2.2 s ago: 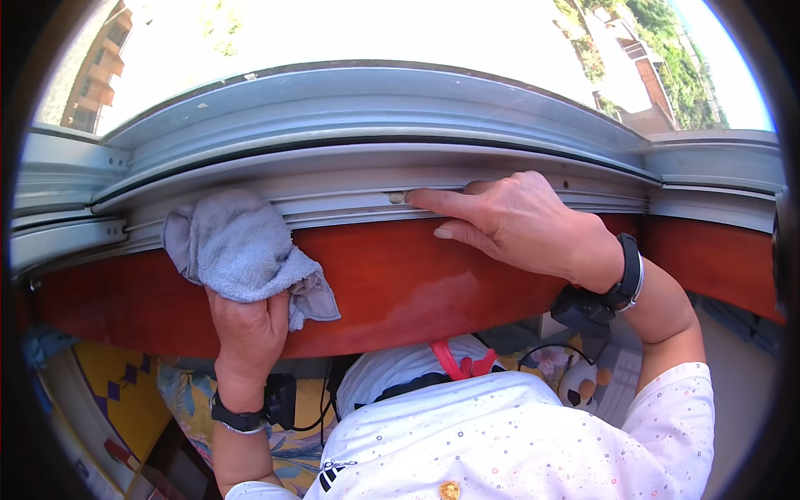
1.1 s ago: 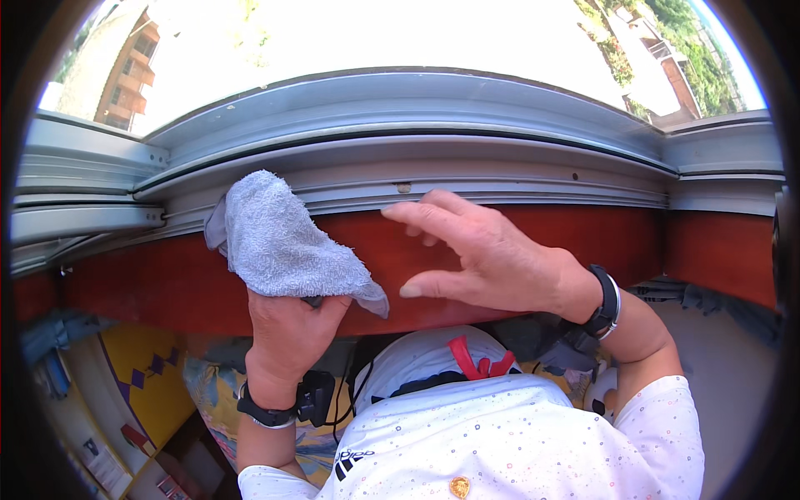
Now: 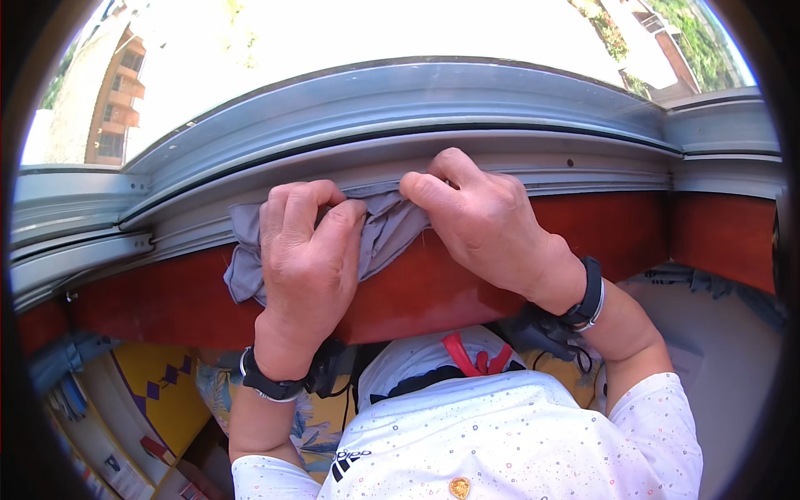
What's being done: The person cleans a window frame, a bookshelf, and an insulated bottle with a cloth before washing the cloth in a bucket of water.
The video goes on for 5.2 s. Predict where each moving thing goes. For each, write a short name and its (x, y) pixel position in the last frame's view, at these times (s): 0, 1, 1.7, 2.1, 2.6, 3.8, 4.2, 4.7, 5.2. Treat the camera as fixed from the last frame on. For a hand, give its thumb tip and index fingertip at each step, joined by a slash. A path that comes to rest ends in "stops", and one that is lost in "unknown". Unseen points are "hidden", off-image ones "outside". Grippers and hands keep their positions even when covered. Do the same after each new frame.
grey cleaning cloth: (369, 234) (336, 241) (344, 244) (337, 246) (341, 243) (393, 267) (413, 302) (477, 221) (329, 222)
left hand: (354, 218)/(359, 205) (374, 230)/(382, 188) (358, 230)/(376, 189) (344, 229)/(356, 192) (344, 240)/(357, 195) (354, 269)/(329, 242) (366, 318)/(333, 304) (424, 259)/(434, 231) (262, 292)/(241, 273)
right hand: (435, 197)/(421, 184) (432, 210)/(422, 200) (434, 211)/(428, 201) (415, 212)/(412, 201) (428, 218)/(412, 196) unknown

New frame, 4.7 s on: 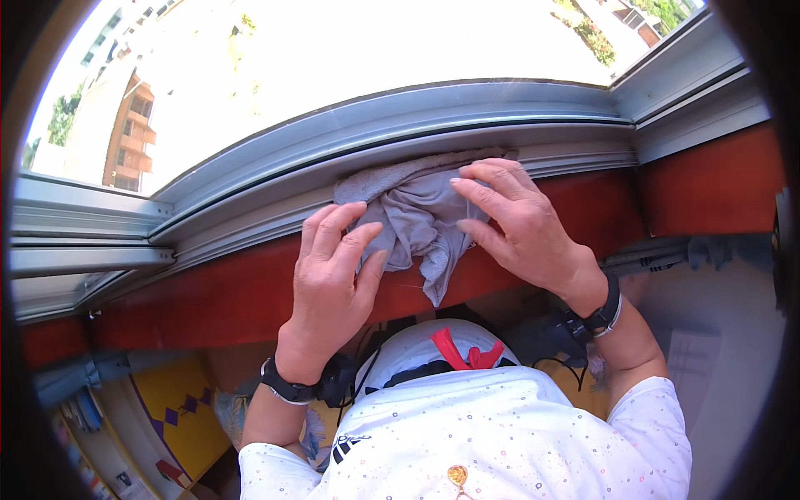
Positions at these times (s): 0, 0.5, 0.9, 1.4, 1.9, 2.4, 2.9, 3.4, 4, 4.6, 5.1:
grey cleaning cloth: (415, 215) (311, 233) (211, 260) (217, 265) (196, 224) (318, 179) (564, 140) (594, 157) (404, 187) (212, 241) (220, 273)
left hand: (376, 250)/(378, 225) (260, 289)/(243, 272) (211, 300)/(183, 285) (212, 296)/(190, 281) (215, 296)/(196, 282) (212, 288)/(199, 274) (208, 282)/(199, 270) unknown
right hand: (469, 214)/(462, 179) (332, 262)/(300, 209) (236, 274)/(203, 247) (214, 245)/(196, 255) (205, 246)/(198, 240) (331, 201)/(319, 198) (570, 147)/(561, 142) (611, 157)/(603, 137) (427, 202)/(404, 176) (242, 251)/(209, 238) (227, 312)/(210, 309)

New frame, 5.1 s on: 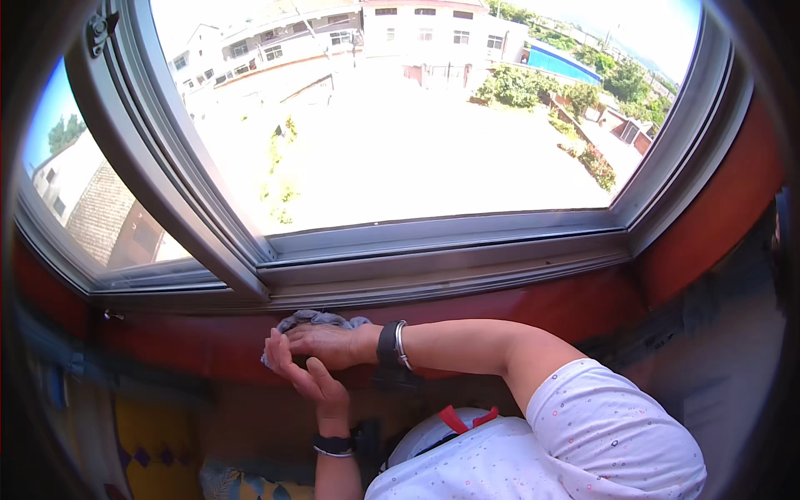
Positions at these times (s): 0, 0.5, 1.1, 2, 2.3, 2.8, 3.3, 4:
grey cleaning cloth: (308, 329) (421, 347) (584, 280) (454, 307) (419, 297) (329, 321) (307, 313) (240, 319)
left hand: (311, 361)/(282, 334) (368, 351)/(355, 331) (381, 342)/(365, 327) (467, 331)/(449, 309) (446, 320)/(433, 303) (384, 304)/(355, 293) (355, 292)/(336, 285) (264, 300)/(257, 294)
right hand: (304, 365)/(286, 358) (418, 380)/(400, 374) (592, 295)/(589, 279) (457, 365)/(440, 351) (430, 338)/(404, 328) unknown

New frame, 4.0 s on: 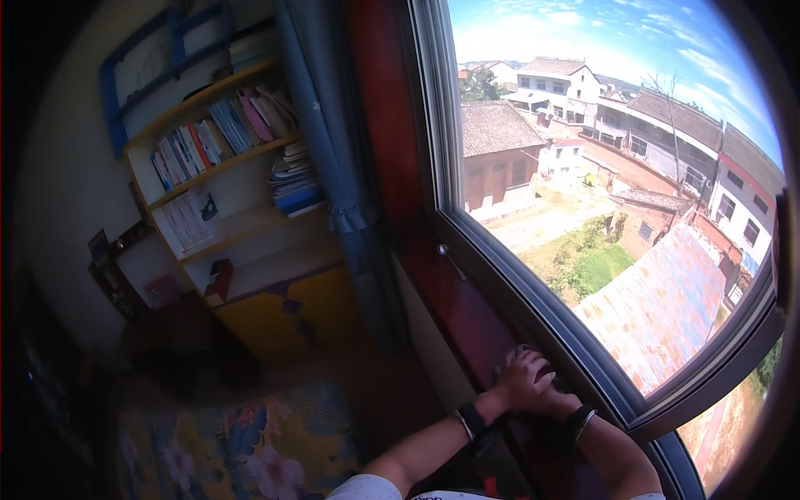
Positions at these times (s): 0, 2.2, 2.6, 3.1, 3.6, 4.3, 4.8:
grey cleaning cloth: (520, 362) (492, 347) (440, 289) (393, 255) (329, 252) (280, 249) (266, 234)
left hand: (548, 374)/(545, 363) (471, 366)/(476, 340) (410, 324)/(408, 303) (365, 311)/(367, 303) (310, 279)/(316, 277) (248, 264)/(248, 266) (258, 244)/(260, 243)

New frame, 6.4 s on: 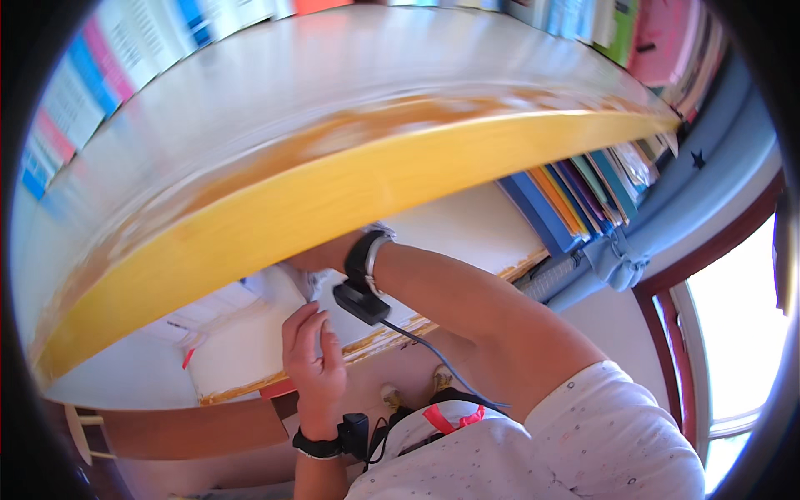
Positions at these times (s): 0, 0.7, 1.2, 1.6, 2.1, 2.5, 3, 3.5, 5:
grey cleaning cloth: (319, 275) (424, 222) (432, 205) (446, 220) (454, 236) (315, 319) (245, 349) (380, 317) (129, 210)
left hand: (328, 326)/(331, 310) (323, 322)/(323, 307) (312, 315)/(305, 300) (302, 307)/(292, 296) (331, 308)/(317, 296) (312, 388)/(307, 374) (262, 425)/(261, 416) (273, 364)/(276, 348) (358, 312)/(358, 303)
right hand: (283, 240)/(278, 217) (404, 178)/(420, 149) (407, 178)/(413, 154) (441, 225)/(444, 193) (442, 255)/(428, 228) (322, 351)/(289, 334) (252, 382)/(225, 365) (385, 335)/(353, 329) (76, 203)/(160, 165)

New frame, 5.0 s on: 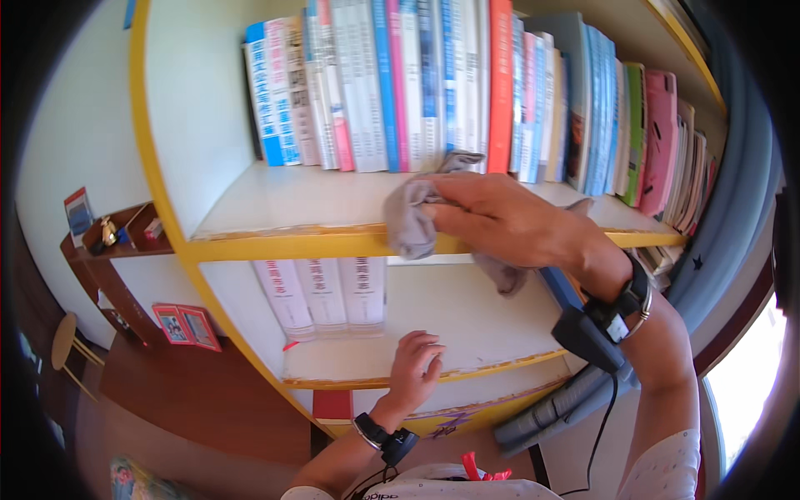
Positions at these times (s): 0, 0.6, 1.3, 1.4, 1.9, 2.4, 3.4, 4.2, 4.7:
grey cleaning cloth: (431, 219) (302, 219) (383, 271) (458, 262) (525, 442) (538, 367) (536, 351) (526, 369) (520, 363)
left hand: (437, 357)/(441, 348) (403, 363)/(409, 356) (377, 353)/(381, 346) (376, 353)/(379, 345) (435, 361)/(441, 345) (475, 420)/(483, 409) (451, 419)/(459, 395) (519, 341)/(511, 322) (539, 296)/(533, 296)
right hand: (433, 204)/(435, 211) (222, 200)/(252, 192) (404, 235)/(362, 214) (495, 244)/(451, 223) (535, 432)/(537, 421) (535, 370)/(538, 363) (529, 346)/(535, 339) (514, 376)/(516, 368) (528, 369)/(526, 359)

